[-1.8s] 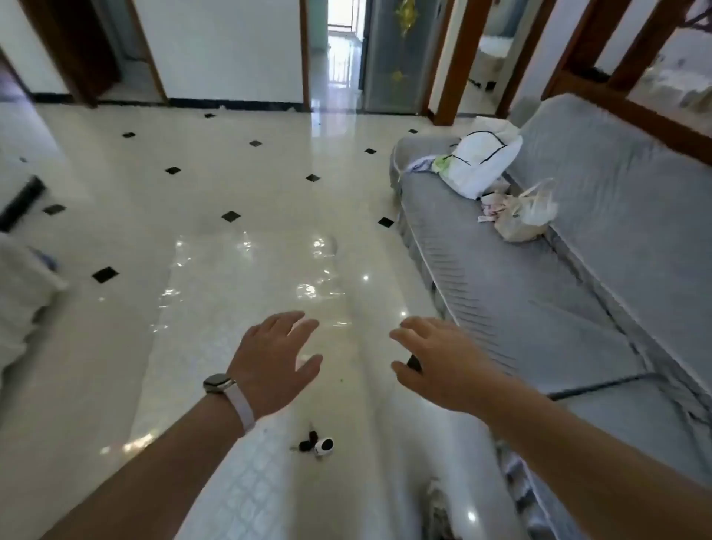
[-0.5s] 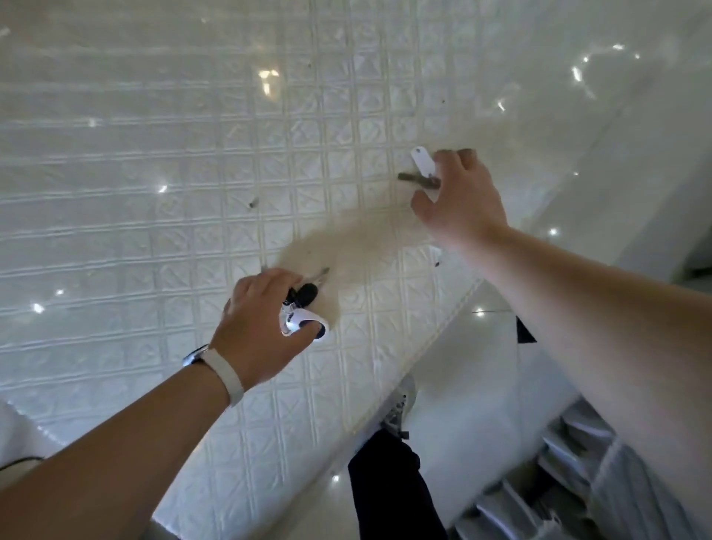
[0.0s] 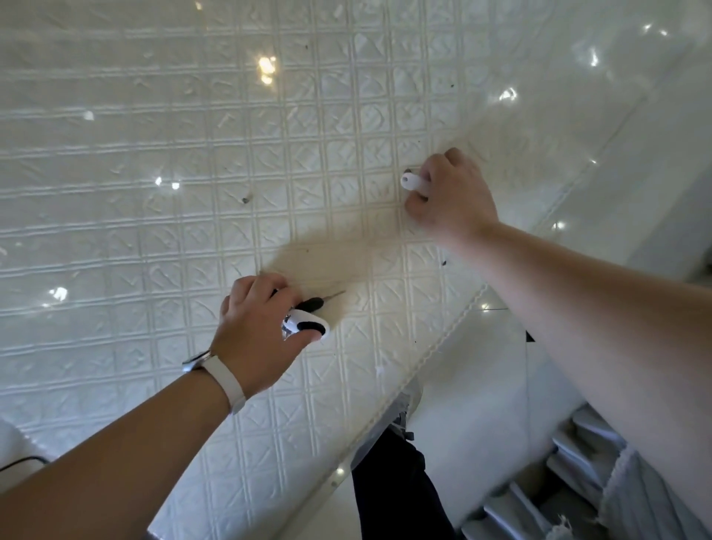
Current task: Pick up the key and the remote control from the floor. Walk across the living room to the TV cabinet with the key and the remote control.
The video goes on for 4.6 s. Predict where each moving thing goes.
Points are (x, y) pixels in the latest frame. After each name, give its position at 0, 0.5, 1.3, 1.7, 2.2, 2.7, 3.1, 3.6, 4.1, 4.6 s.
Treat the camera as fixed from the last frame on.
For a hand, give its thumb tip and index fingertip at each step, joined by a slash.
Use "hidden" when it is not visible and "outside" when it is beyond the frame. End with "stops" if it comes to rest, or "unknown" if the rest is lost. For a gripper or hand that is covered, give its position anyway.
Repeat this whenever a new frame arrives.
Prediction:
black-and-white remote fob with keys: (305, 318) (313, 296) (207, 299) hidden hidden hidden hidden hidden hidden hidden
metal key with white tag: (414, 181) (408, 209) (390, 285) hidden hidden hidden hidden hidden hidden hidden
left hand: (318, 333)/(301, 306) (330, 296)/(311, 298) (210, 342)/(163, 314) unknown
right hand: (419, 192)/(427, 181) (415, 215)/(416, 216) (367, 302)/(378, 330) unknown

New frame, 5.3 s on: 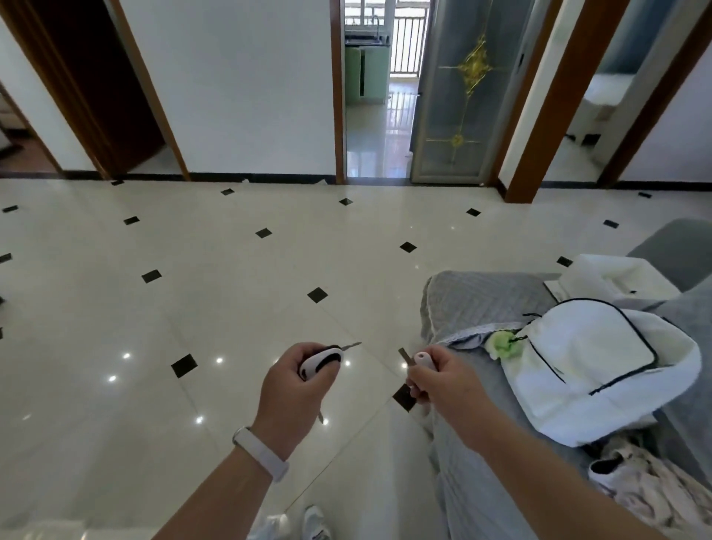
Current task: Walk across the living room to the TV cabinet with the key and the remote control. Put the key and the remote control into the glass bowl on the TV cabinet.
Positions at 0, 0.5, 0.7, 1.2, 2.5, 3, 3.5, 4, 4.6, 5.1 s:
black-and-white remote fob with keys: (320, 361) (240, 266) (220, 259) (167, 205) outside outside outside outside outside outside
metal key with white tag: (421, 361) (302, 257) (274, 243) (211, 186) outside outside outside outside outside outside
left hand: (338, 362)/(335, 355) (246, 261)/(245, 256) (227, 254)/(226, 251) (177, 199)/(173, 198) outside outside outside outside outside outside
right hand: (414, 374)/(410, 372) (303, 271)/(300, 273) (277, 258)/(274, 260) (214, 200)/(213, 205) outside outside outside outside outside outside

